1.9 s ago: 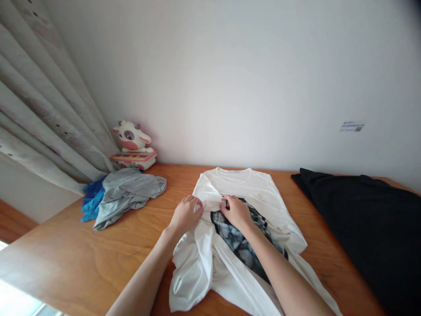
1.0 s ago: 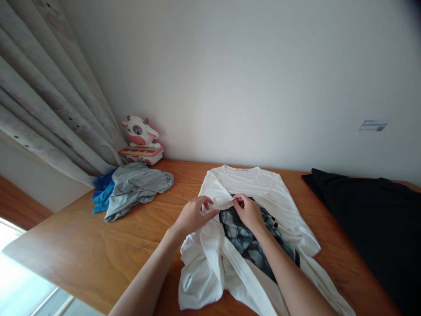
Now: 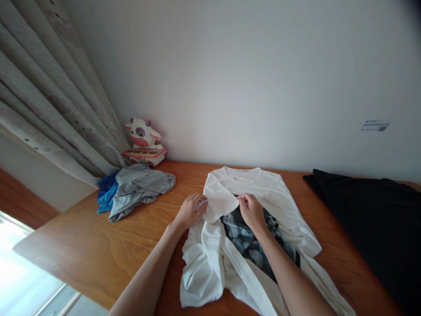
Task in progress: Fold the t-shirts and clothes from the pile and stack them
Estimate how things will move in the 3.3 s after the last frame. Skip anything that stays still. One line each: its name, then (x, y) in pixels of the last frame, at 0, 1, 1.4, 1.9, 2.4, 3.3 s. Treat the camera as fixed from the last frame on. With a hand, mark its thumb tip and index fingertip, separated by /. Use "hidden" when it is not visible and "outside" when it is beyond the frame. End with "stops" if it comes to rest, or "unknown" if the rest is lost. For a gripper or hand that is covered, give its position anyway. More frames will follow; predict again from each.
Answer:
white t-shirt with dark print: (249, 228) (246, 227) (247, 226) (250, 226) (247, 219) (251, 220)
left hand: (205, 201)/(207, 200) (233, 191)/(235, 186) (259, 197)/(253, 193) (253, 194)/(252, 191) (281, 186)/(276, 180) (274, 193)/(263, 191)
right hand: (240, 198)/(237, 200) (249, 199)/(248, 198) (294, 232)/(291, 222) (302, 231)/(301, 233) (300, 224)/(297, 226) (300, 222)/(299, 225)

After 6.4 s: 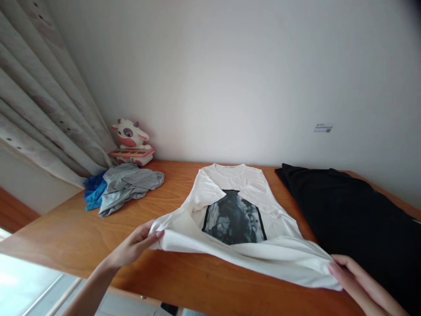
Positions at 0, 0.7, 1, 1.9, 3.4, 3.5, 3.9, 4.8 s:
white t-shirt with dark print: (233, 219) (232, 227) (233, 228) (231, 225) (233, 228) (232, 228) (235, 229) (236, 220)
left hand: (164, 232)/(172, 233) (154, 266)/(158, 254) (164, 247)/(156, 247) (184, 199)/(179, 200) (174, 205)/(168, 214) (172, 209)/(168, 219) (170, 249)/(174, 249) (188, 178)/(183, 183)
right hand: (333, 269)/(325, 259) (315, 290)/(309, 272) (311, 272)/(309, 256) (290, 223)/(291, 227) (315, 235)/(313, 245) (317, 241)/(313, 248) unknown

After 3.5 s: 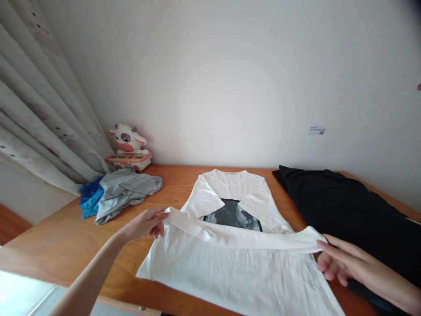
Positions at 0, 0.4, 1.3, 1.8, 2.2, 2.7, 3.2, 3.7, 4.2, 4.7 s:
white t-shirt with dark print: (232, 232) (235, 234) (235, 224) (235, 218) (237, 208) (236, 207) (236, 207) (236, 227) (234, 220) (236, 219)
left hand: (171, 215)/(167, 225) (169, 256)/(173, 256) (187, 183)/(182, 188) (189, 175)/(189, 178) (190, 167)/(192, 168) (203, 218)/(204, 203) (179, 268)/(190, 234) (196, 185)/(198, 182) (196, 181)/(195, 182) (211, 184)/(210, 179)

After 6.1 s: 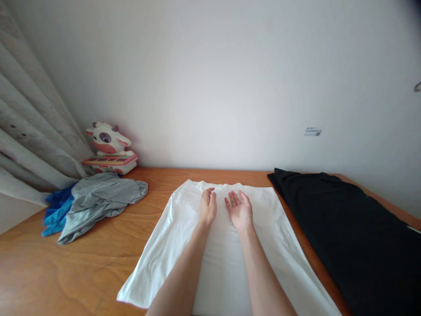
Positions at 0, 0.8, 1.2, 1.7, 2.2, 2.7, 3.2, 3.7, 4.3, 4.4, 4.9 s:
white t-shirt with dark print: (225, 237) (225, 237) (225, 237) (225, 237) (225, 237) (225, 237) (225, 237) (231, 241) (249, 256) (261, 259) (270, 265)
left hand: (211, 194)/(213, 190) (184, 198)/(181, 192) (183, 201)/(184, 191) (182, 211)/(183, 200) (214, 212)/(216, 204) (217, 214)/(216, 204) (205, 204)/(203, 196) (193, 198)/(187, 195) (201, 196)/(200, 197) (208, 194)/(206, 196) (214, 200)/(209, 200)
right hand: (242, 194)/(235, 188) (258, 205)/(262, 196) (260, 205)/(263, 197) (260, 219)/(266, 206) (236, 211)/(238, 202) (239, 212)/(239, 203) (246, 206)/(249, 200) (256, 207)/(264, 201) (277, 231)/(280, 233) (285, 231)/(287, 237) (295, 236)/(301, 244)

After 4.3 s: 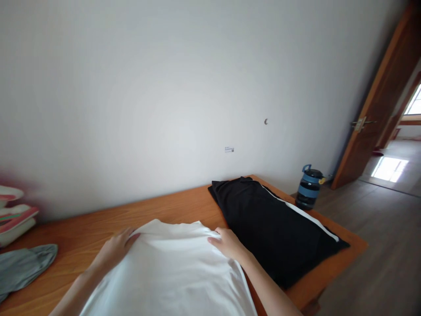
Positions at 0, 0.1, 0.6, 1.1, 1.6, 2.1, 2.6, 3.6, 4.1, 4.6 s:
white t-shirt with dark print: (172, 274) (181, 271) (184, 272) (186, 267) (243, 222) (266, 215) (274, 209) (207, 218) stops
gray t-shirt: (21, 266) (21, 266) (21, 266) (21, 266) (21, 266) (21, 266) (21, 266) (21, 266) (21, 266) outside
left hand: (139, 234)/(141, 235) (147, 228)/(148, 231) (152, 233)/(149, 235) (152, 225)/(147, 229) (202, 169)/(196, 171) (278, 267)/(273, 244) (280, 273)/(280, 267) (133, 269)/(141, 259) (36, 298)/(39, 275) outside
right hand: (211, 238)/(214, 238) (215, 235)/(219, 239) (220, 236)/(225, 241) (227, 239)/(240, 248) (268, 214)/(272, 231) (298, 217)/(304, 227) unknown

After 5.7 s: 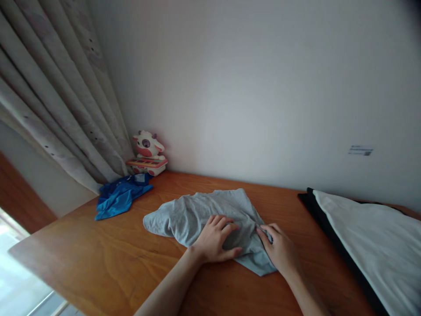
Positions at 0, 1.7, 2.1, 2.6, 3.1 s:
gray t-shirt: (212, 219) (237, 252) (233, 260) (237, 238) (242, 244)
left hand: (241, 252)/(240, 229) (213, 216)/(212, 223) (213, 214)/(220, 216) (196, 203)/(189, 196) (212, 219)/(211, 216)
right hand: (259, 228)/(258, 229) (268, 225)/(273, 219) (254, 234)/(253, 227) (282, 225)/(287, 231) (301, 224)/(299, 238)

